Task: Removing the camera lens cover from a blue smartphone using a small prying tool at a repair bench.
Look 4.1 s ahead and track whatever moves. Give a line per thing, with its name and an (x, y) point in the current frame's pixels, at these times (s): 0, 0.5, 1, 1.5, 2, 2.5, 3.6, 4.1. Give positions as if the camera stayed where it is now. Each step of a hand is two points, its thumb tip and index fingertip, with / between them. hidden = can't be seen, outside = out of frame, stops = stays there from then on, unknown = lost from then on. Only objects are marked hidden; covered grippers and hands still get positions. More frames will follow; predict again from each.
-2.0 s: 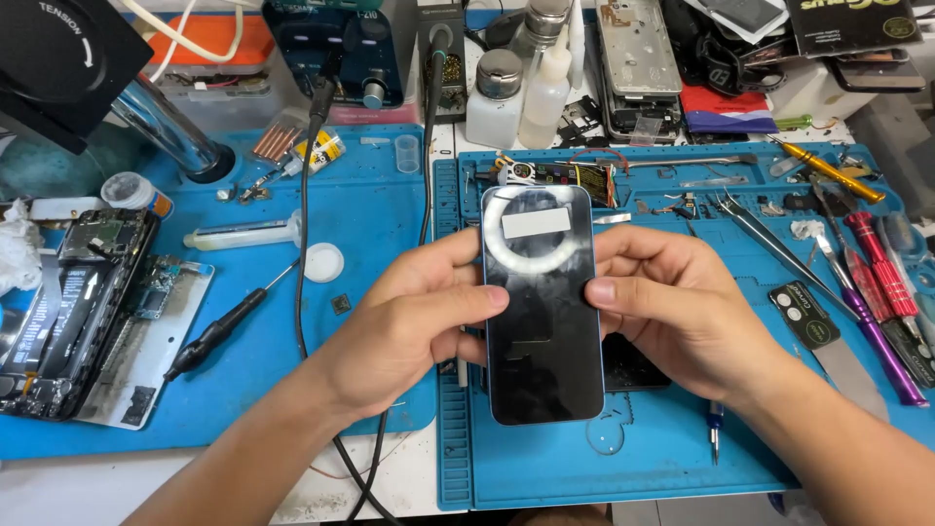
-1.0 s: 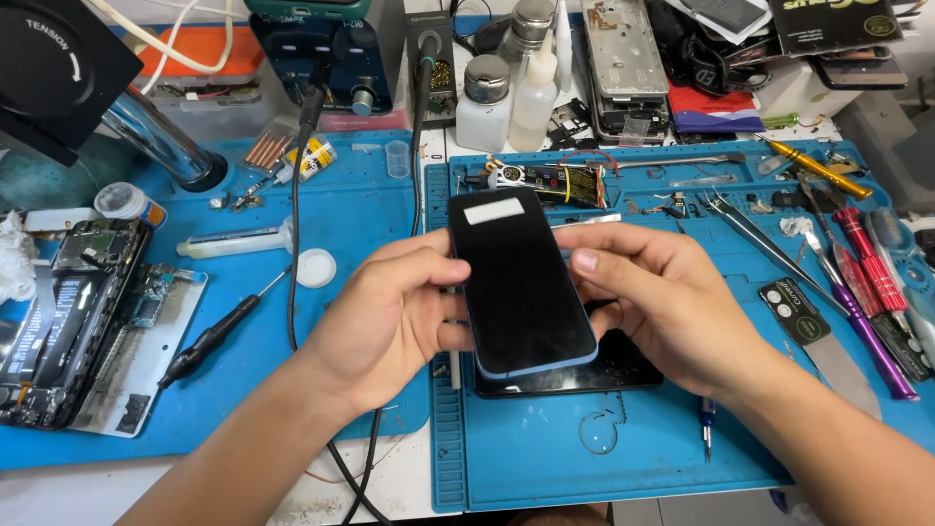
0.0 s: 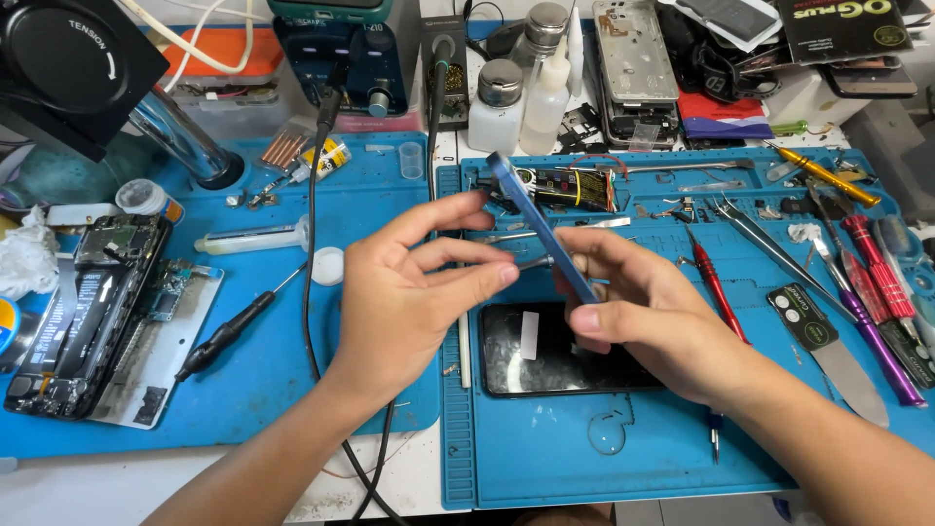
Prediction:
blue smartphone: (545, 238) (567, 225) (568, 244) (570, 239) (571, 244) (550, 260) (555, 222) (575, 255)
left hand: (514, 274)/(485, 197) (475, 238)/(491, 245) (523, 269)/(519, 280) (527, 271)/(511, 288) (535, 291)/(521, 297) (479, 248)/(490, 235) (513, 265)/(539, 252) (537, 293)/(534, 209)
right hand: (577, 317)/(540, 245) (627, 275)/(534, 272) (650, 262)/(554, 249) (655, 240)/(548, 239) (646, 235)/(550, 250) (628, 251)/(527, 276) (627, 262)/(539, 259) (588, 340)/(541, 230)

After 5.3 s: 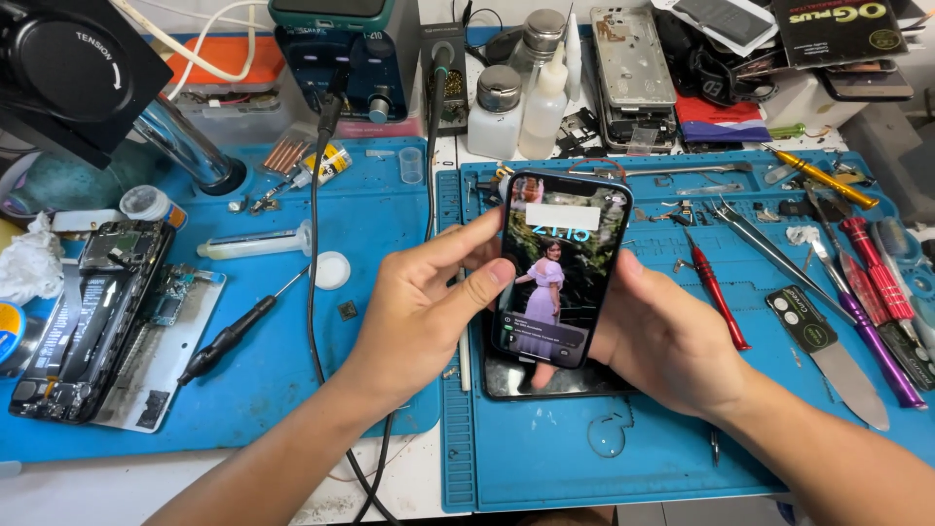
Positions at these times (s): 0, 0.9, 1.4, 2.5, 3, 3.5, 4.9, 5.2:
blue smartphone: (560, 269) (563, 270) (561, 270) (576, 248) (578, 245) (533, 279) (569, 271) (592, 261)
left hand: (508, 270)/(501, 206) (511, 276)/(510, 216) (513, 276)/(512, 215) (488, 261)/(480, 192) (501, 267)/(498, 262) (559, 332)/(487, 204) (538, 311)/(541, 214) (545, 341)/(525, 212)
right hand: (613, 254)/(525, 241) (615, 253)/(533, 250) (617, 253)/(528, 254) (646, 217)/(540, 241) (635, 224)/(552, 233) (577, 296)/(500, 258) (607, 328)/(542, 247) (615, 264)/(537, 282)

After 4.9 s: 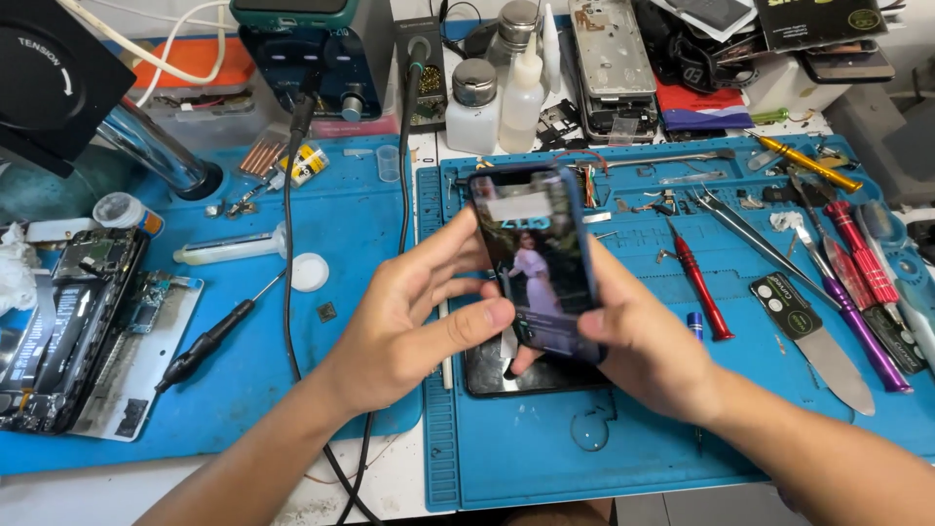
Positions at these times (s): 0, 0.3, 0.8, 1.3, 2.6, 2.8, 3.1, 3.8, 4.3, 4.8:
blue smartphone: (539, 264) (563, 254) (559, 256) (547, 266) (518, 291) (517, 293) (517, 299) stops
left hand: (507, 307)/(511, 208) (515, 337)/(495, 207) (498, 292)/(501, 218) (526, 332)/(519, 203) (516, 360)/(531, 240) (519, 362)/(530, 230) (516, 371)/(524, 237) (520, 374)/(529, 243) (519, 375)/(525, 243) (530, 380)/(529, 269)
right hand: (576, 321)/(514, 242) (584, 256)/(511, 277) (620, 214)/(502, 216) (573, 293)/(520, 250) (581, 263)/(488, 263) (573, 267)/(486, 272) (572, 281)/(479, 296) (571, 277)/(478, 284) (568, 279)/(482, 286) (576, 321)/(485, 314)

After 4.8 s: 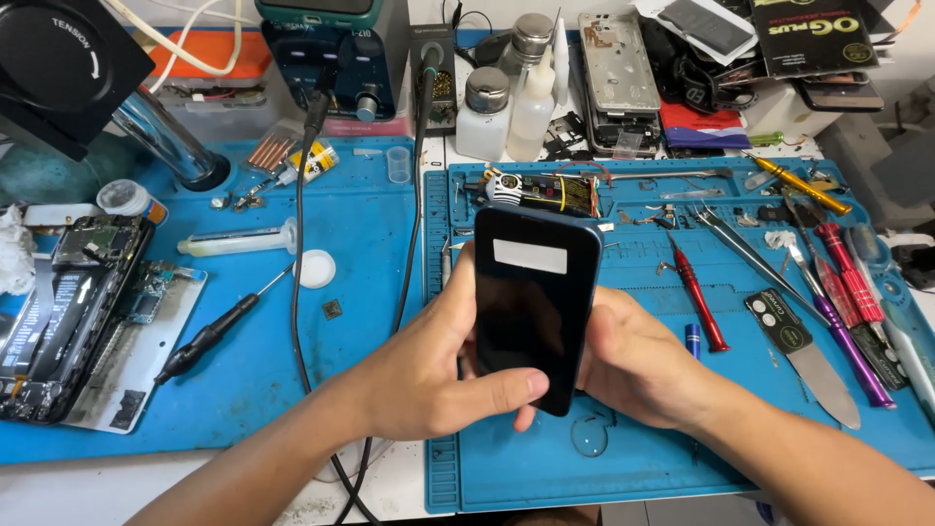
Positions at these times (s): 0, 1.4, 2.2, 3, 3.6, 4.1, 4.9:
blue smartphone: (533, 308) (560, 325) (585, 292) (568, 295) (551, 309) stops
left hand: (547, 383)/(546, 275) (553, 421)/(552, 278) (502, 337)/(529, 234) (490, 291)/(509, 244) (498, 309)/(493, 278) (514, 311)/(488, 272) (454, 234)/(478, 246)
right hand: (597, 327)/(499, 317) (529, 356)/(552, 247) (547, 329)/(581, 225) (555, 310)/(566, 238) (538, 316)/(539, 258) (543, 324)/(544, 252) (530, 341)/(536, 241)

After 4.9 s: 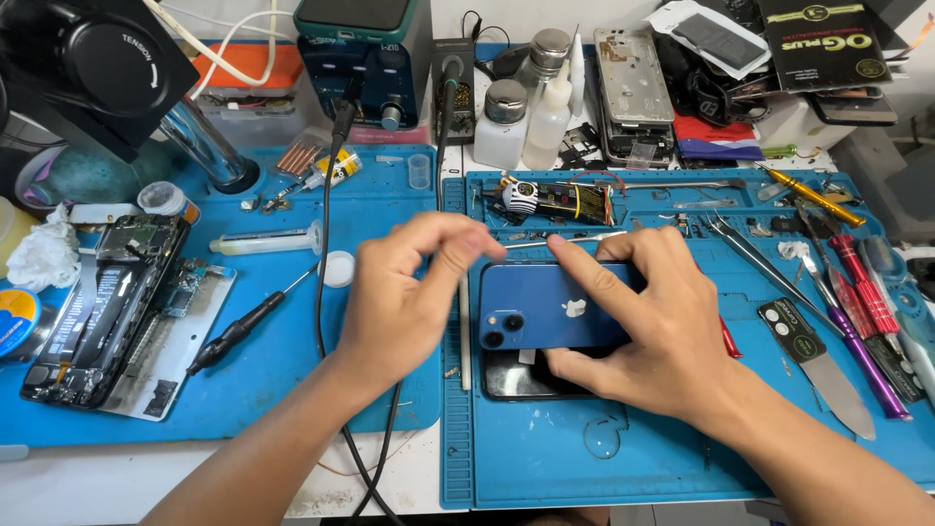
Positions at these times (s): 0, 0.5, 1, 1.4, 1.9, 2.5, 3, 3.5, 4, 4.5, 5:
blue smartphone: (567, 305) (550, 308) (550, 316) (555, 328) (516, 283) (519, 290) (516, 288) (521, 274) (521, 266) (511, 275) (508, 296)
left hand: (479, 233)/(501, 246) (556, 320)/(534, 218) (539, 298)/(548, 267) (559, 325)/(550, 281) (509, 267)/(491, 241) (500, 255)/(484, 239) (491, 256)/(491, 245) (486, 257)/(496, 241) (482, 249)/(484, 229) (474, 253)/(486, 233) (470, 266)/(493, 245)
right hand: (548, 340)/(556, 243) (524, 340)/(577, 239) (540, 337)/(563, 272) (586, 283)/(575, 286) (640, 231)/(602, 238) (631, 261)/(628, 281) (624, 327)/(615, 303) (629, 303)/(625, 293) (595, 303)/(622, 270) (608, 315)/(610, 282) (616, 298)/(613, 266)

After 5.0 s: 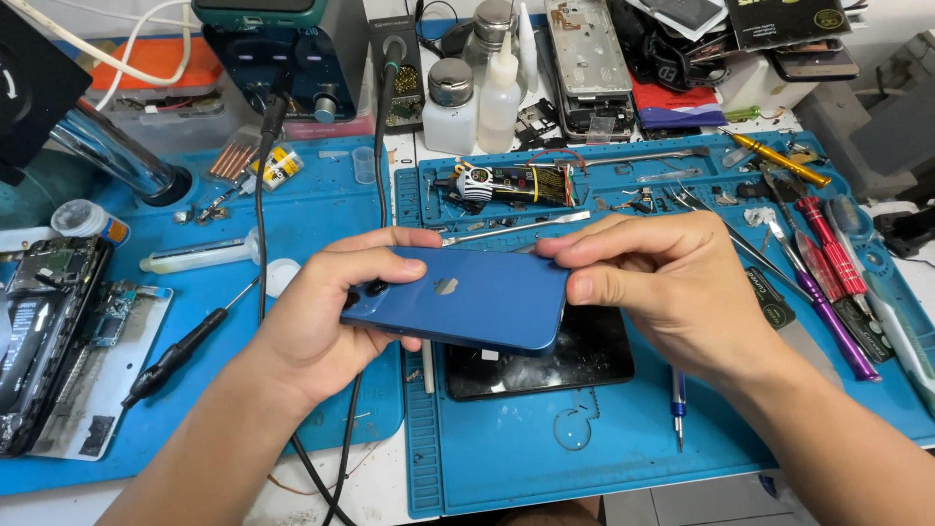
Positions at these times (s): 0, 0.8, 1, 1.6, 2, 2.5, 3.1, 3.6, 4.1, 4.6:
blue smartphone: (459, 297) (463, 282) (462, 262) (490, 282) (487, 286) (469, 270) (475, 276) (473, 279) (477, 279) (483, 277)
left hand: (415, 268)/(444, 241) (413, 257)/(430, 231) (415, 244)/(426, 219) (446, 270)/(440, 249) (449, 279)/(441, 248) (424, 256)/(428, 238) (429, 265)/(430, 246) (430, 266)/(427, 248) (435, 268)/(431, 248) (451, 284)/(438, 248)
right hand: (570, 291)/(565, 256) (587, 240)/(554, 217) (555, 300)/(533, 195) (503, 327)/(530, 209) (488, 354)/(534, 195) (532, 295)/(537, 181) (537, 302)/(520, 229) (539, 298)/(522, 226) (541, 301)/(528, 228) (488, 352)/(528, 210)

